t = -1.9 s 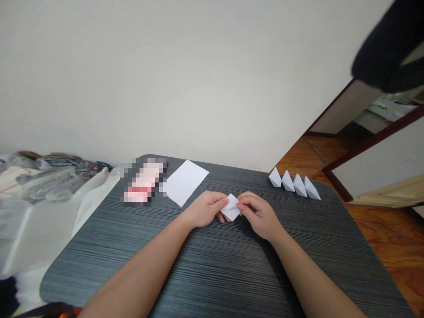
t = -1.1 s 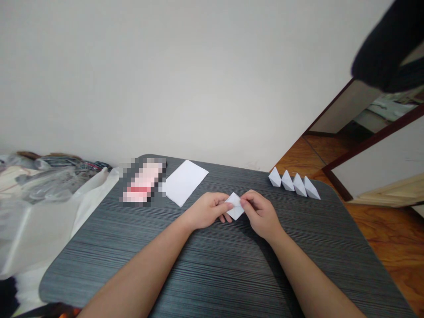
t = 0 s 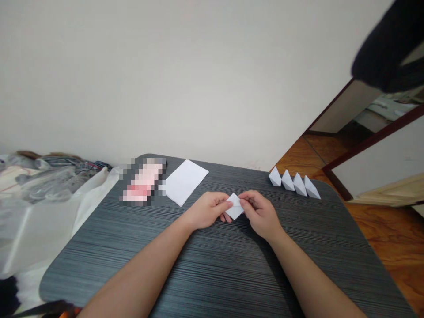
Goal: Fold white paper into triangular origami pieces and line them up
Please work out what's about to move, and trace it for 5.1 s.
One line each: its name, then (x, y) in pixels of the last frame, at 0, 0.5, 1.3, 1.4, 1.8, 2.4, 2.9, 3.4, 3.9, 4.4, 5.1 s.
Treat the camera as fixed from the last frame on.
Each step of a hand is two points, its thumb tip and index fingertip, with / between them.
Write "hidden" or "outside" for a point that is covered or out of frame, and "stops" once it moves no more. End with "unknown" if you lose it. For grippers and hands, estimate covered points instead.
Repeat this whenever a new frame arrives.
right hand: (242, 202)/(239, 200) (241, 203)/(241, 206) (242, 201)/(243, 211) (242, 201)/(243, 211) (242, 201)/(242, 212) (238, 204)/(241, 213) (236, 207)/(239, 215) (236, 207)/(239, 216) (238, 205)/(240, 214) (240, 201)/(243, 212) (241, 202)/(244, 212)

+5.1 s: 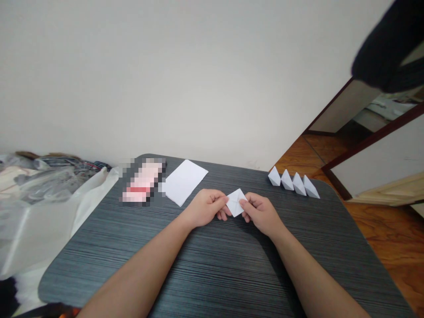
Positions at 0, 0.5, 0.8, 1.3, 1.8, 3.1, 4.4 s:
left hand: (231, 198)/(231, 211) (232, 202)/(232, 215) (230, 200)/(231, 214) (232, 200)/(229, 212) (229, 198)/(227, 209) (225, 192)/(225, 203) (224, 191)/(223, 199)
right hand: (241, 201)/(243, 211) (237, 205)/(237, 212) (237, 204)/(237, 211) (236, 206)/(235, 213) (240, 201)/(240, 213) (244, 197)/(244, 207) (246, 197)/(246, 208)

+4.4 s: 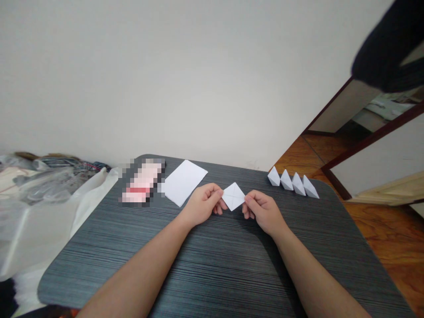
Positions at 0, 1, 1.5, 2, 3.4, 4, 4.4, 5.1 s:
folded white origami paper: (233, 197) (236, 213) (232, 205) (230, 209) (229, 204) (230, 202) (232, 198) (230, 201)
left hand: (224, 191)/(223, 198) (232, 205)/(232, 211) (231, 202)/(231, 207) (233, 205)/(232, 211) (230, 198)/(230, 209) (231, 200)/(233, 211) (230, 198)/(234, 207) (228, 199)/(231, 209)
right hand: (246, 197)/(246, 208) (240, 204)/(234, 196) (239, 204)/(234, 200) (238, 206)/(231, 203) (238, 210)/(231, 209) (238, 207)/(236, 209) (241, 203)/(240, 207) (239, 207)/(232, 208)

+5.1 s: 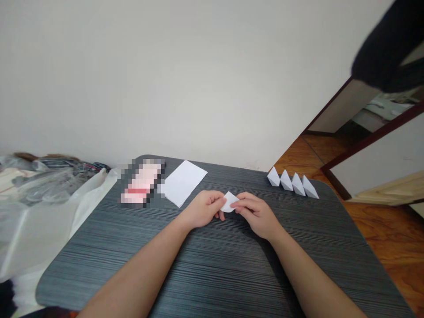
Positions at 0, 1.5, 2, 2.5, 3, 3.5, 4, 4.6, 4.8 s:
right hand: (238, 208)/(230, 209) (239, 202)/(237, 210) (237, 203)/(236, 211) (243, 199)/(237, 205) (239, 203)/(239, 216) (242, 199)/(237, 208) (239, 204)/(239, 214) stops

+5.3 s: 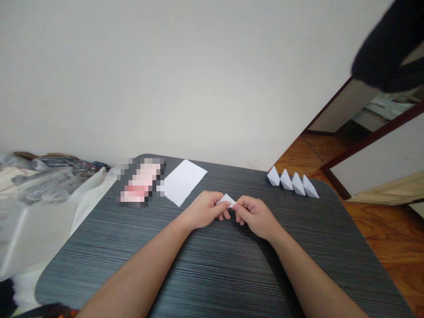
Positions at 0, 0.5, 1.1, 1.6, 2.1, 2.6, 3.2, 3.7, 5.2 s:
folded white origami paper: (227, 201) (226, 200) (227, 199) (230, 198) (233, 194) (228, 198) (228, 199) (229, 198) (233, 193)
left hand: (231, 203)/(230, 212) (231, 207)/(231, 213) (231, 205)/(230, 211) (229, 200)/(228, 210) (225, 195)/(224, 205) (230, 204)/(230, 209) (230, 204)/(230, 210) (230, 203)/(228, 210) (224, 194)/(222, 204)
right hand: (235, 207)/(238, 215) (235, 206)/(237, 216) (237, 205)/(239, 215) (238, 203)/(239, 214) (242, 199)/(240, 206) (237, 204)/(239, 213) (237, 205)/(239, 214) (236, 205)/(238, 215) (244, 197)/(242, 206)

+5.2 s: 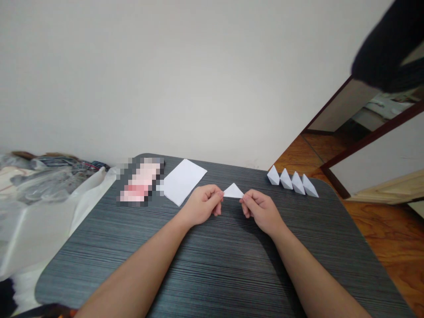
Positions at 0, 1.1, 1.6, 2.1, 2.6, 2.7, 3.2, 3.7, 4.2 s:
folded white origami paper: (233, 192) (227, 206) (228, 204) (228, 205) (227, 200) (227, 200) (235, 194) (231, 205) (233, 205)
left hand: (224, 193)/(222, 202) (228, 197)/(226, 205) (227, 195)/(226, 206) (229, 196)/(227, 205) (232, 206)/(231, 215) (232, 204)/(230, 213) (227, 195)/(225, 206) (229, 200)/(234, 198) (230, 202)/(232, 201)
right hand: (244, 196)/(243, 205) (238, 206)/(239, 215) (238, 205)/(239, 213) (236, 207)/(238, 215) (237, 206)/(239, 216) (238, 205)/(241, 214) (244, 199)/(244, 207) (241, 202)/(245, 212) (235, 208)/(236, 204)

